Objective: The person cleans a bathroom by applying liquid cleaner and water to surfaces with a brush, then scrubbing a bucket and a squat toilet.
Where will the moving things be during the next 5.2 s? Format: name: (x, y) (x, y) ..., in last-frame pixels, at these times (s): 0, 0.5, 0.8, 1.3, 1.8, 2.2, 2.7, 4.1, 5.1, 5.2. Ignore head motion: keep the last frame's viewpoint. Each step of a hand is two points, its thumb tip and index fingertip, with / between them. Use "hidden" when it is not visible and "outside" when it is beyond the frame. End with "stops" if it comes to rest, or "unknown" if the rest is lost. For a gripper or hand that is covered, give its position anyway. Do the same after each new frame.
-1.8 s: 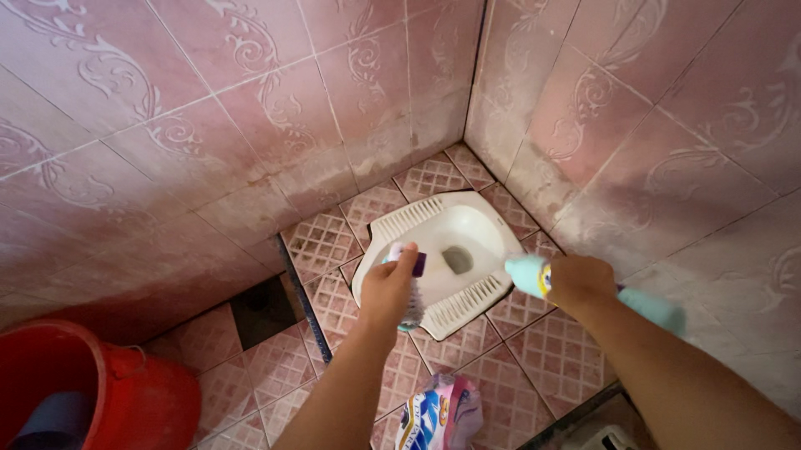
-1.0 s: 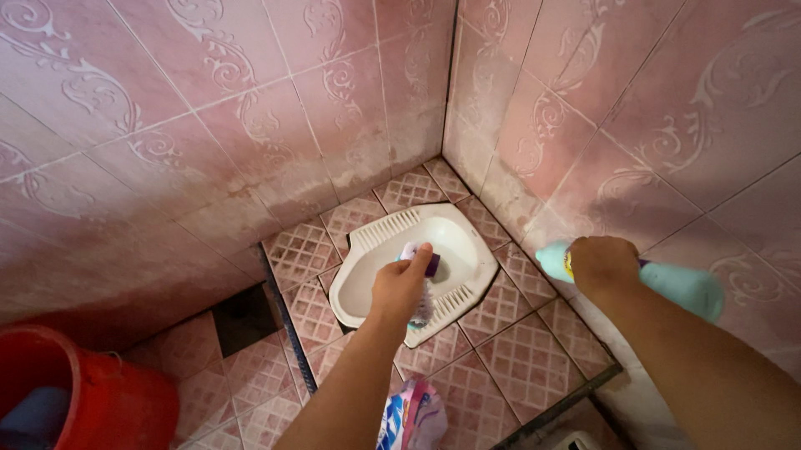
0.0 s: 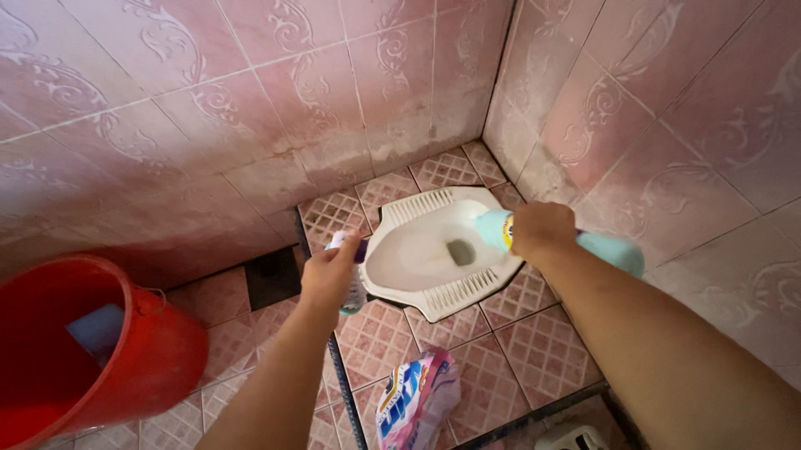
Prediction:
mint green cleaner bottle: (558, 243) (528, 270) (440, 299) (359, 352) outside outside outside (445, 382) (549, 353) (537, 348)
purple bottle cap: (360, 250) (320, 229) (274, 265) (198, 315) (107, 395) (48, 432) (124, 402) (281, 331) (487, 304) (503, 301)
teal and white scrub brush: (348, 273) (341, 252) (339, 260) (289, 277) (263, 274) (267, 280) (276, 272) (328, 271) (437, 294) (434, 315)
left hand: (354, 235)/(354, 258) (321, 206)/(342, 228) (319, 215)/(348, 233) (273, 220)/(296, 247) (255, 244)/(289, 247) (274, 258)/(300, 248) (282, 230)/(309, 250) (355, 243)/(355, 252) (467, 295)/(459, 301) (452, 303)/(450, 308)
right hand: (519, 249)/(525, 232) (492, 256)/(509, 239) (431, 282)/(438, 234) (376, 308)/(367, 228) (364, 358)/(372, 296) (367, 357)/(385, 294) (381, 367)/(403, 298) (433, 332)/(438, 256) (523, 358)/(511, 298) (518, 360)/(517, 309)

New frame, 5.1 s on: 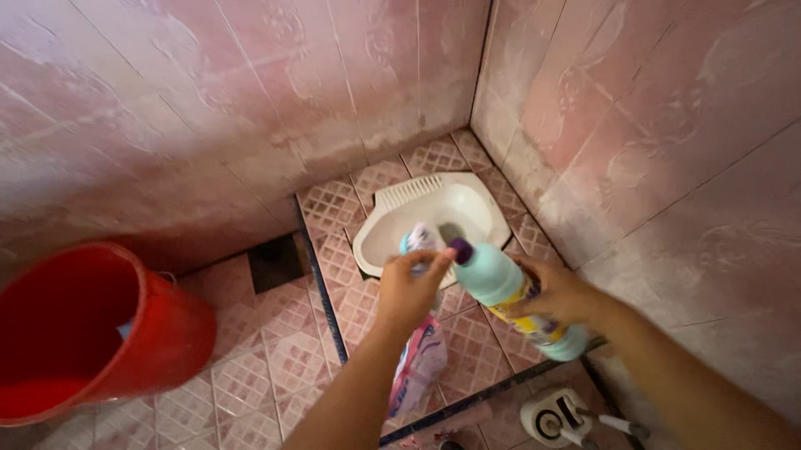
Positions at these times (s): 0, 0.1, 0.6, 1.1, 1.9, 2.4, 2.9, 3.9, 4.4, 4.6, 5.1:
mint green cleaner bottle: (522, 301) (514, 302) (456, 296) (475, 315) (475, 315) hidden hidden hidden hidden hidden hidden
purple bottle cap: (461, 251) (479, 255) (449, 277) (487, 309) (487, 309) hidden hidden hidden hidden hidden hidden
teal and white scrub brush: (422, 257) (420, 279) (404, 300) (380, 319) outside outside outside (97, 364) (114, 330) (108, 332) outside
pink So Klin detergent bag: (418, 365) (418, 365) (418, 365) (415, 352) (385, 386) outside outside (149, 420) stops
blue plastic water dipper: (126, 330) (126, 330) (126, 330) (126, 330) (126, 330) (126, 330) (126, 330) (126, 330) (124, 326) (135, 307) outside
left hand: (450, 256)/(444, 264) (437, 267)/(436, 273) (415, 309)/(418, 292) (392, 324)/(394, 309) outside/(232, 428) outside outside (117, 355)/(114, 345) (135, 331)/(129, 322) (130, 329)/(123, 322) (13, 410)/(12, 399)
right hand: (504, 318)/(494, 263) (502, 322)/(501, 275) (451, 314)/(471, 287) (470, 314)/(480, 311) (407, 357)/(422, 360) outside (143, 442)/(156, 437) (225, 309)/(225, 299) (238, 310)/(231, 298) (240, 310)/(241, 303) (150, 340)/(159, 333)

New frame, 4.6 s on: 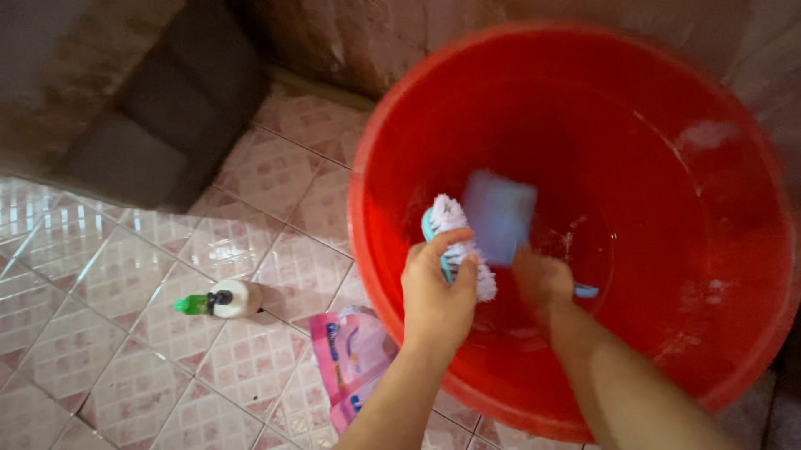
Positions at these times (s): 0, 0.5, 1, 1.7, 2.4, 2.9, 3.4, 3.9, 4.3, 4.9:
teal and white scrub brush: (458, 247) (165, 315) outside (217, 414) outside stops
pink So Klin detergent bag: (354, 365) (354, 365) (354, 365) (354, 365) (384, 366) (334, 347) (264, 408) outside outside outside
blue plastic water dipper: (501, 220) (446, 218) (54, 404) (256, 389) (252, 398) stops
left hand: (471, 259)/(466, 233) (253, 299)/(261, 264) (69, 424)/(73, 393) (242, 402)/(204, 386) (228, 381)/(198, 368) (270, 346)/(269, 332) (275, 352)/(291, 332) (286, 393)/(336, 359) (288, 389)/(349, 365) (296, 377)/(349, 365)
right hand: (516, 283)/(517, 270) (487, 309)/(512, 310) (188, 429)/(206, 427) (309, 391)/(325, 373) (429, 349)/(443, 342) (402, 303)/(424, 312) (341, 333)/(372, 336) (300, 371)/(334, 371) (278, 390)/(311, 386) (286, 385)/(320, 385)

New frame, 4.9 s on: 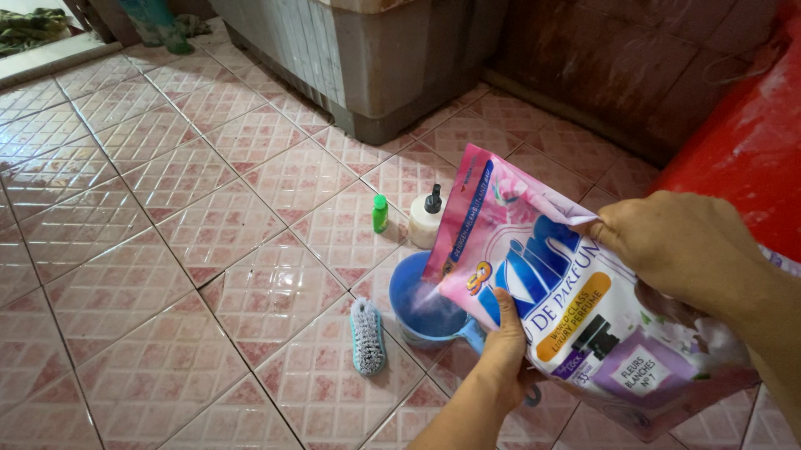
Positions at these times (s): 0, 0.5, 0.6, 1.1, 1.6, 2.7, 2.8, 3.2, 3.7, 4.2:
pink So Klin detergent bag: (583, 297) (587, 295) (586, 293) (574, 289) (571, 290) (576, 292) (578, 292) (578, 292) (567, 297) (601, 301)
left hand: (499, 289)/(545, 311) (503, 293)/(536, 306) (502, 291)/(539, 307) (455, 291)/(525, 288) (481, 302)/(524, 298) (456, 290)/(483, 274) (461, 286)/(486, 274) (463, 277)/(486, 268) (474, 275)/(487, 264) (527, 282)/(540, 286)
right hand: (589, 230)/(616, 254) (587, 234)/(607, 251) (585, 234)/(610, 255) (585, 233)/(613, 256) (588, 233)/(603, 250) (574, 237)/(595, 261) (571, 236)/(596, 263) (602, 249)/(600, 255) (633, 292)/(629, 285) (605, 263)/(595, 198)

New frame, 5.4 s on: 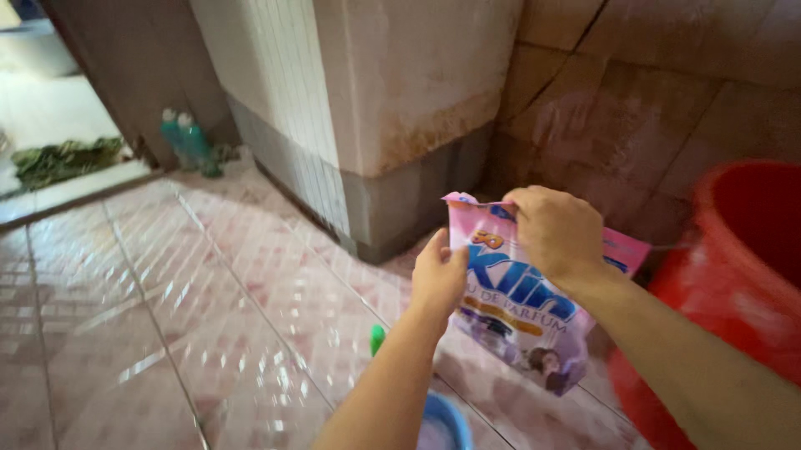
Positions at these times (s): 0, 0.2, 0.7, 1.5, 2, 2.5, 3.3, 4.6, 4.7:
teal and white scrub brush: outside outside outside outside outside (455, 348) (500, 399) outside (777, 423)
pink So Klin detergent bag: (528, 288) (424, 239) (279, 220) (339, 253) stops
left hand: (464, 250)/(443, 231) (396, 214)/(390, 197) (329, 236)/(334, 226) (360, 427)/(366, 427) outside (421, 335)/(428, 345) (443, 391)/(441, 396) (683, 364)/(685, 350) (669, 357)/(673, 342)
right hand: (513, 208)/(505, 208) (428, 152)/(426, 155) (329, 196)/(333, 192) (344, 418)/(353, 408) outside/(363, 405) (439, 323)/(446, 336) (488, 373)/(480, 363) outside/(698, 430) (760, 446)/(730, 407)

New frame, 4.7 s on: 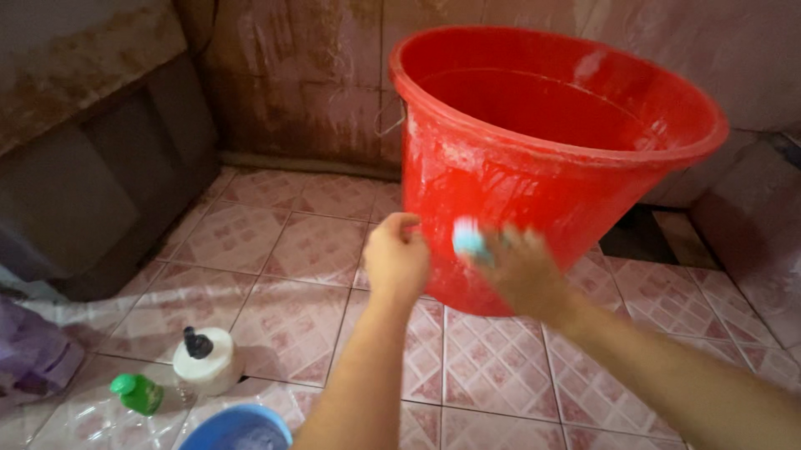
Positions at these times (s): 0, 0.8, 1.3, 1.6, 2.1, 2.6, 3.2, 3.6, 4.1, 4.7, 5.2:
teal and white scrub brush: (488, 243) (449, 229) (438, 182) (440, 250) (434, 239) (427, 213) (423, 163) (477, 289) (445, 274) (436, 268) (446, 284)
left hand: (415, 234)/(414, 219) (373, 228)/(381, 206) (369, 215)/(375, 191) (369, 196)/(370, 173) (362, 210)/(362, 183) (367, 215)/(365, 187) (365, 230)/(362, 205) (375, 238)/(376, 217) (368, 252)/(368, 227) (328, 248)/(333, 223) (296, 242)/(324, 216)
right hand: (491, 263)/(467, 246) (437, 246)/(430, 233) (434, 207)/(427, 199) (428, 259)/(429, 232) (417, 248)/(421, 223) (412, 224)/(416, 201) (418, 188)/(411, 166) (466, 313)/(458, 293) (433, 288)/(422, 265) (417, 277)/(415, 259) (424, 294)/(427, 271)

